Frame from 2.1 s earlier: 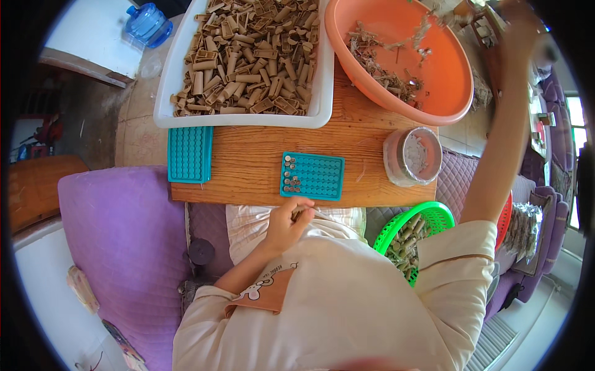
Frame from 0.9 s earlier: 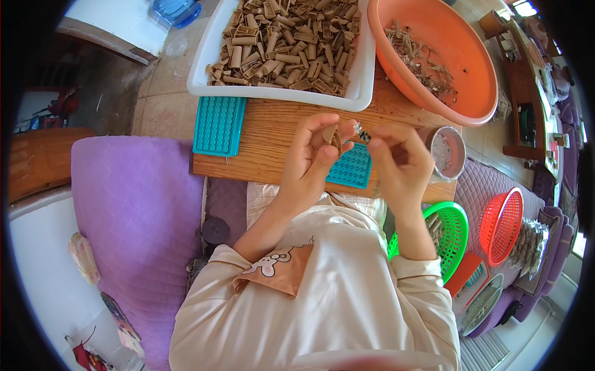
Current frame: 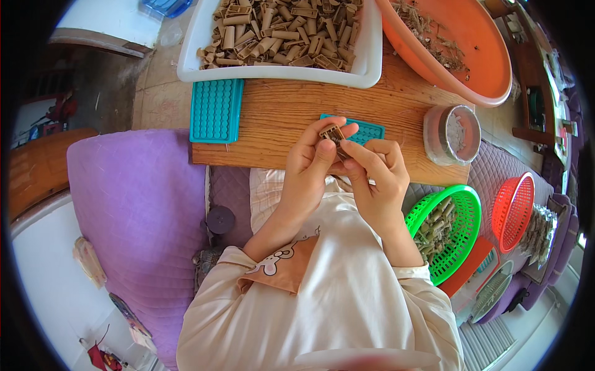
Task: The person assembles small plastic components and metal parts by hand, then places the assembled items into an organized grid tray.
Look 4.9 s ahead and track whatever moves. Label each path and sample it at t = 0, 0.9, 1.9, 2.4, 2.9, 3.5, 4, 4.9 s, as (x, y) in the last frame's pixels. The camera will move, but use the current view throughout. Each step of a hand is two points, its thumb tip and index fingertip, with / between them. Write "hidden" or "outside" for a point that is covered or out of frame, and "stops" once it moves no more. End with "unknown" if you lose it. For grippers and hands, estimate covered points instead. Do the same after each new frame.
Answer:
tan plastic casing half: (334, 140) (335, 139) (321, 165) (309, 167) (309, 170) (305, 169) (299, 172) (317, 170)
LED string with switch module: (336, 141) (338, 142) (323, 167) (309, 169) (307, 170) (306, 171) hidden hidden
silver button battery: hidden hidden hidden hidden (319, 153) (306, 164) hidden hidden
silver button battery: hidden hidden hidden hidden hidden (322, 140) (299, 170) hidden
left hand: (327, 140)/(340, 120) (321, 134)/(332, 118) (321, 168)/(323, 151) (305, 162)/(308, 146) (309, 164)/(314, 152) (302, 163)/(309, 151) (299, 170)/(305, 158) (319, 172)/(323, 158)
right hand: (351, 161)/(349, 144) (357, 158)/(365, 138) (333, 173)/(330, 149) (338, 124)/(335, 116) (329, 152)/(330, 142) (328, 144)/(329, 133) (332, 133)/(329, 124) (330, 167)/(330, 158)

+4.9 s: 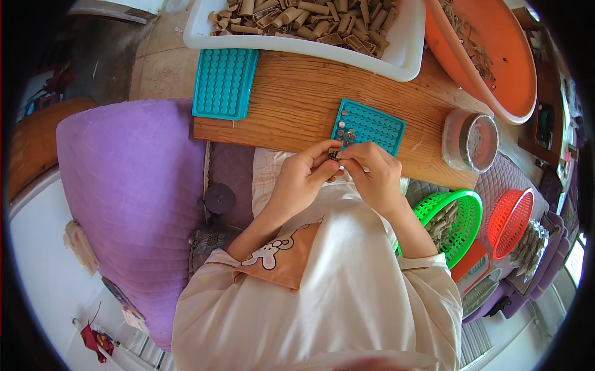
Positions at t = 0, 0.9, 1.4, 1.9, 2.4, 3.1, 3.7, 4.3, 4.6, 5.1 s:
tan plastic casing half: (334, 160) (333, 145) (335, 124) (347, 106) (353, 112) (369, 140) (384, 136) (377, 136) (378, 137) (379, 144)
LED string with switch module: hidden hidden (336, 133) (351, 114) hidden hidden hidden hidden (381, 179) (377, 194)
silver button battery: hidden hidden (329, 117) (341, 101) hidden hidden hidden hidden hidden hidden
silver button battery: hidden hidden (333, 117) (345, 99) hidden hidden hidden hidden hidden hidden
silver button battery: (339, 156) (339, 132) (338, 116) (349, 97) hidden hidden hidden hidden hidden hidden
tan plastic casing half: hidden hidden (383, 6) (385, 79) (369, 115) (377, 140) (391, 136) (383, 134) (384, 136) (384, 144)
left hand: (337, 162)/(341, 147) (333, 152)/(343, 133) (325, 117)/(336, 97) (335, 102)/(337, 73) (360, 125)/(356, 91) (381, 154)/(378, 128) (379, 125)/(398, 116) (361, 120)/(385, 112) (363, 119)/(391, 116) (365, 123)/(391, 127)
right hand: (349, 158)/(352, 149) (361, 2)/outside (386, 3)/outside (395, 95)/(394, 73) (370, 138)/(382, 112) (353, 147)/(358, 143) (379, 159)/(387, 145) (473, 127)/(473, 119) (480, 133)/(479, 125) (481, 140)/(481, 133)

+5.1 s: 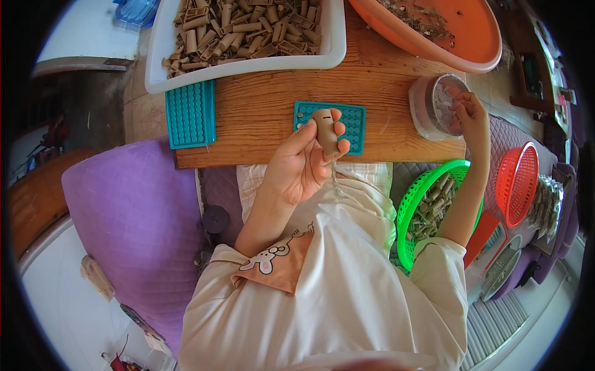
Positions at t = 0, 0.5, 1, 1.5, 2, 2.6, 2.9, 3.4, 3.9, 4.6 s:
tan plastic casing half: (325, 134) (331, 137) (334, 139) (334, 140) (332, 140) (333, 139) (321, 143) (328, 150) (333, 153) (336, 149)
LED string with switch module: (336, 184) (339, 187) (339, 189) (340, 191) (337, 192) (335, 195) (327, 196) (314, 198) (317, 195) (323, 161)
tan plastic casing half: (331, 133) (337, 135) (339, 137) (340, 138) (338, 138) (338, 138) (327, 142) (334, 149) (338, 152) (342, 149)
clear plastic pull tab: hidden hidden (454, 98) (455, 98) (452, 95) (431, 99) (336, 129) (340, 139) (341, 143) (346, 140)
left hand: (306, 119)/(335, 115) (314, 120)/(342, 118) (315, 126)/(342, 120) (317, 125)/(344, 120) (315, 124)/(342, 124) (319, 124)/(345, 126) (303, 132)/(327, 120) (314, 137)/(335, 128) (321, 139)/(341, 134) (334, 139)/(343, 131)
right hand: (457, 104)/(455, 97) (445, 103)/(446, 91) (460, 98)/(455, 91) (462, 104)/(456, 95) (456, 100)/(452, 87) (440, 100)/(436, 90) (346, 134)/(350, 130) (347, 140)/(351, 135) (346, 140)/(349, 137) (353, 138)/(352, 136)

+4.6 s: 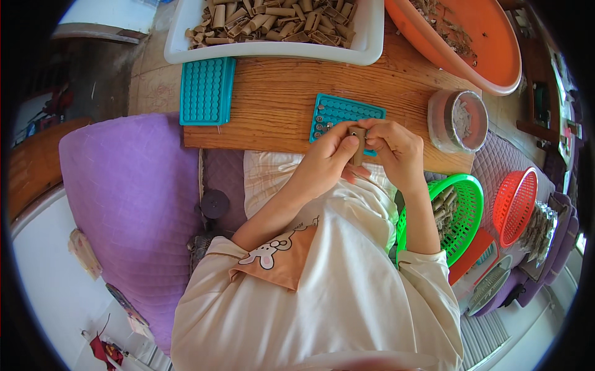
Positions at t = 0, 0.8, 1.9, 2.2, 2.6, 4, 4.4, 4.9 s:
tan plastic casing half: (355, 146) (381, 185) hidden hidden hidden hidden hidden hidden
LED string with switch module: (344, 155) (361, 106) hidden hidden hidden hidden hidden hidden
tan plastic casing half: (361, 147) (389, 184) hidden hidden hidden hidden hidden hidden
tan plastic casing half: hidden hidden hidden outside outside (367, 97) (370, 138) (363, 128)
LED string with switch module: hidden hidden hidden hidden (478, 18) (407, 106) (380, 145) (366, 134)
left hand: (355, 136)/(363, 129) (400, 209)/(401, 162) (330, 5)/outside outside outside (368, 104)/(370, 75) (371, 160)/(376, 116) (359, 141)/(374, 106)
right hand: (372, 137)/(372, 135) (380, 196)/(366, 173) (498, 53)/(494, 44) (479, 35)/(479, 31) (514, 13)/(511, 4) (416, 117)/(420, 110) (378, 152)/(389, 153) (373, 155)/(372, 141)

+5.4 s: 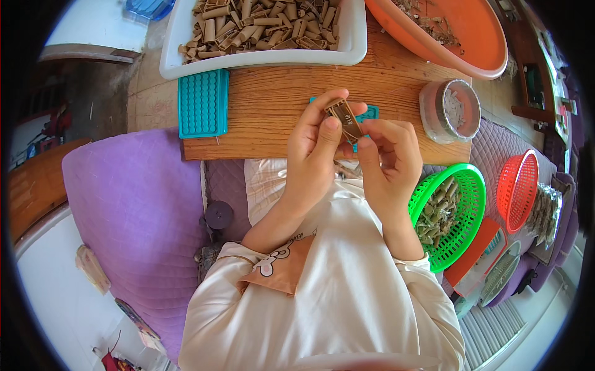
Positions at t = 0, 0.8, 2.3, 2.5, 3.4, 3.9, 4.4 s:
tan plastic casing half: (345, 121) (353, 129) (277, 150) (268, 160) (307, 159) (306, 156) (315, 164)
LED string with switch module: (348, 122) (353, 126) (280, 153) (271, 162) (307, 164) (307, 158) hidden
left hand: (333, 115)/(342, 93) (355, 122)/(361, 109) (262, 152)/(275, 126) (259, 160)/(266, 134) (301, 152)/(311, 141) (298, 151)/(310, 141) (313, 158)/(321, 147)
right hand: (365, 138)/(368, 126) (371, 139)/(377, 130) (355, 118)/(357, 104) (332, 128)/(332, 116) (320, 169)/(317, 163) (318, 174)/(314, 166) (324, 161)/(324, 156)

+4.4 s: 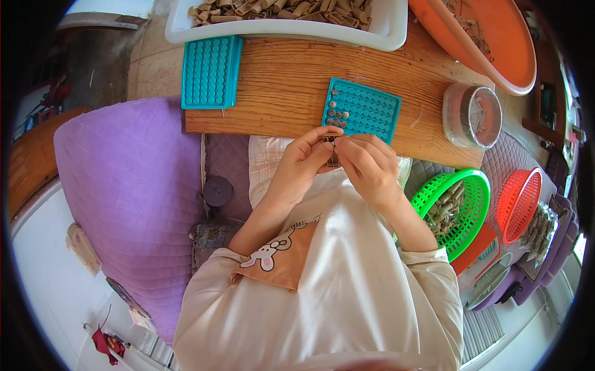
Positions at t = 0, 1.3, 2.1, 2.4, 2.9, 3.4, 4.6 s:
tan plastic casing half: (330, 150) (326, 157) (318, 156) (330, 160) (341, 164) (328, 158) (334, 140)
LED string with switch module: hidden (327, 164) (318, 164) hidden hidden hidden (342, 155)
silver button battery: (333, 144) (324, 151) (318, 150) hidden hidden hidden (329, 139)
silver button battery: hidden (331, 149) (322, 149) hidden hidden hidden (333, 137)
silver button battery: hidden hidden (348, 129) (334, 154) hidden hidden (337, 135)
left hand: (329, 144)/(338, 133) (324, 151)/(334, 138) (317, 146)/(329, 136) (330, 155)/(339, 139) (340, 172)/(346, 161) (336, 160)/(345, 153) (322, 140)/(331, 111)
right hand: (341, 149)/(344, 145) (343, 152)/(343, 148) (351, 132)/(353, 120) (338, 153)/(340, 144) (349, 165)/(343, 145) (322, 6)/outside (399, 129)/(406, 113)

